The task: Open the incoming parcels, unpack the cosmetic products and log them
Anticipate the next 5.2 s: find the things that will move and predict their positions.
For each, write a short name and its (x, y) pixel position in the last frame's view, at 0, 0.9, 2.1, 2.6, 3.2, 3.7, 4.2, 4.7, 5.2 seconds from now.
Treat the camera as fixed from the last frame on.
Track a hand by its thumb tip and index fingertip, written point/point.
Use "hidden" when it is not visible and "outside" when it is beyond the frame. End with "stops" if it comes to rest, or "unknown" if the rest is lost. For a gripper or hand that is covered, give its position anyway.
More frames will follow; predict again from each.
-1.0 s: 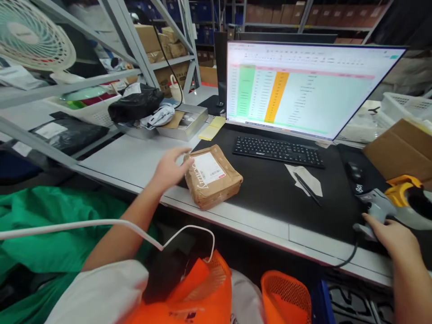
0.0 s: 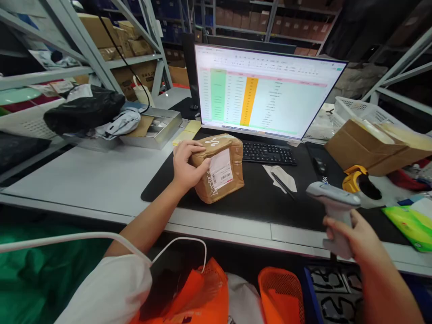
small brown cardboard parcel: (218, 167) (209, 158) (195, 172) (186, 169) (158, 175) (162, 172) (157, 169) (163, 163) (156, 169)
grey handheld barcode scanner: (335, 212) (348, 206) stops
slim black utility knife: (283, 186) (279, 179) (290, 176) (225, 185) (272, 169) (232, 178) (211, 172) (193, 179) (241, 158)
left hand: (209, 158)/(204, 151) (179, 155)/(178, 144) (191, 166)/(189, 158) (205, 177)/(201, 167) (125, 187)/(129, 176) (124, 172)/(128, 172) (195, 175)/(184, 161) (173, 177)/(177, 166) (155, 179)/(160, 167)
right hand: (322, 216)/(329, 213) (279, 161)/(279, 158) (289, 182)/(292, 182) (231, 190)/(227, 181) (266, 170)/(266, 166) (237, 181)/(235, 175) (213, 176)/(213, 169) (198, 183)/(196, 174) (245, 158)/(245, 154)

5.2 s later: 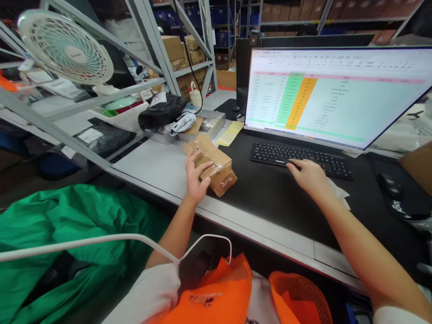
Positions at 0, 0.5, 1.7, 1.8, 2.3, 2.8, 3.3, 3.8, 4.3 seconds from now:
small brown cardboard parcel: (211, 164) (205, 165) (259, 195) (261, 197) (258, 196) (255, 195) (247, 192) (246, 189) (247, 186)
slim black utility knife: (287, 163) (272, 180) (269, 222) (268, 219) (277, 209) (263, 210) (299, 175) (262, 199) (255, 192)
left hand: (211, 173)/(213, 162) (196, 151)/(189, 142) (252, 214)/(240, 175) (256, 214)/(248, 178) (246, 210)/(233, 178) (243, 211)/(234, 183) (227, 206)/(216, 179) (230, 194)/(227, 176) (230, 190)/(234, 179)
right hand: (290, 163)/(290, 159) (278, 188)/(274, 180) (286, 233)/(272, 217) (285, 231)/(272, 215) (293, 215)/(281, 202) (279, 214)/(269, 203) (312, 179)/(305, 174) (280, 207)/(269, 197) (272, 196)/(262, 188)

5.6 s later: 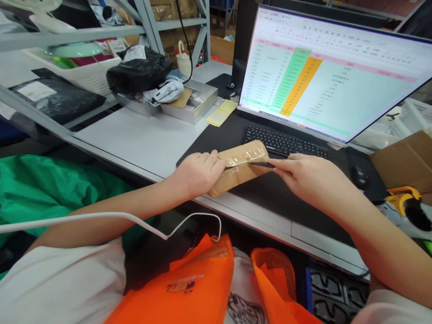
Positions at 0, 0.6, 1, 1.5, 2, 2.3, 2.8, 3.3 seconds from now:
small brown cardboard parcel: (236, 167) (234, 161) (226, 158) (232, 168) (232, 178) (235, 167) (234, 166) (255, 163)
slim black utility knife: (262, 164) (324, 172) (327, 190) stops
pale blue-white beauty product box: hidden (237, 160) (231, 155) (234, 157) (229, 168) (234, 160) (239, 160) (266, 171)
left hand: (218, 166)/(218, 164) (207, 134)/(211, 134) (204, 132)/(206, 133) (220, 189)/(222, 165) (211, 189)/(196, 180) (196, 175)/(188, 178) (212, 167)/(230, 147) (251, 183)/(273, 156)
right hand: (277, 170)/(267, 162) (327, 175)/(324, 172) (243, 172)/(240, 152) (253, 194)/(250, 191) (251, 167)/(266, 159) (273, 153)/(271, 158) (284, 164)/(270, 167) (271, 185)/(278, 152)

